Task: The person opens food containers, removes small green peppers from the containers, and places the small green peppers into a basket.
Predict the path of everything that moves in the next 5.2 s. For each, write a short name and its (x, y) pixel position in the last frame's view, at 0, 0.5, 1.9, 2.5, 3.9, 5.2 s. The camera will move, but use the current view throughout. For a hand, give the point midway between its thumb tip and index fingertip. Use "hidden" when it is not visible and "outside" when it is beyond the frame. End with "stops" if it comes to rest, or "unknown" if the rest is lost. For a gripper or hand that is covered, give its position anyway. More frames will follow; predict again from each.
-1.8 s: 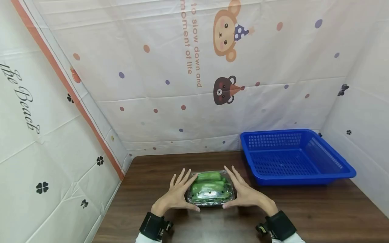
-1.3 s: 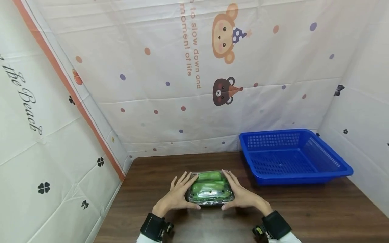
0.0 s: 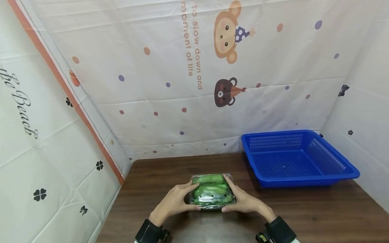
left hand: (201, 198) (193, 210) (193, 204) (195, 207) (201, 211) (194, 193)
right hand: (225, 192) (225, 192) (228, 192) (235, 208) (234, 169) (246, 185)

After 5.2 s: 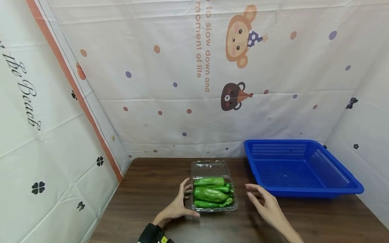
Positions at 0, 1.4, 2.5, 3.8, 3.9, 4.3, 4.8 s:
right hand: (248, 191) (230, 169) (213, 179) (204, 194) (204, 194) (206, 194) (211, 189)

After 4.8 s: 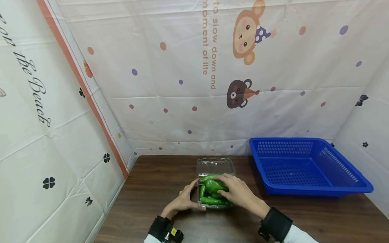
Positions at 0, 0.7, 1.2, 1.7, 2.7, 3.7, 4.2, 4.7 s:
plump green pepper with thin stem: (218, 187) (222, 168) (236, 152) (255, 143) (272, 140) (274, 163) (270, 168) (267, 172)
right hand: (217, 187) (221, 169) (237, 153) (256, 143) (273, 138) (275, 161) unknown

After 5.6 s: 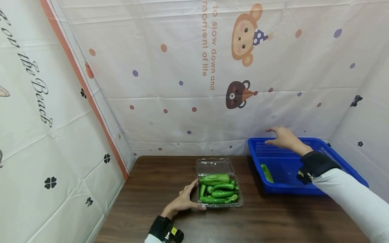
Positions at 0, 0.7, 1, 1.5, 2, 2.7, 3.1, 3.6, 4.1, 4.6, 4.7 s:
long light-green pepper: (215, 179) (215, 179) (215, 179) (215, 179) (214, 179) (213, 179) (211, 183) (214, 181) (217, 160) (234, 135) (239, 135)
right hand: (268, 138) (230, 141) (226, 156) (223, 185) (223, 183) (214, 181) (211, 186) (214, 183) (217, 163) (233, 133) (238, 131)

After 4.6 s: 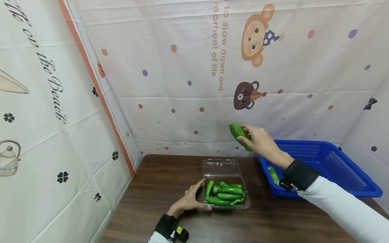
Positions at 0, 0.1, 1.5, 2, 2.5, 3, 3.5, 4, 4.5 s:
long light-green pepper: (241, 136) (247, 136) (285, 161) (283, 168) (285, 173) (285, 175) (285, 177) (284, 174) (283, 173)
right hand: (241, 133) (246, 132) (286, 160) (283, 164) (286, 166) (286, 171) (287, 176) (286, 167) unknown

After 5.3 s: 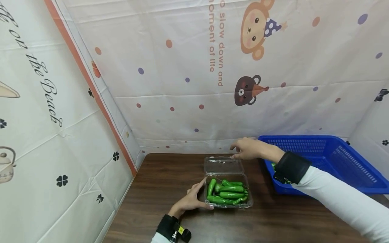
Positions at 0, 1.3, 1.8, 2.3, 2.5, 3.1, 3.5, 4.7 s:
bunch of small slender green peppers: (233, 183) (233, 183) (228, 182) (230, 181) (232, 181) (232, 179) (231, 177) (235, 143)
right hand: (232, 156) (226, 187) (225, 186) (228, 183) (231, 184) (233, 182) (231, 180) (236, 146)

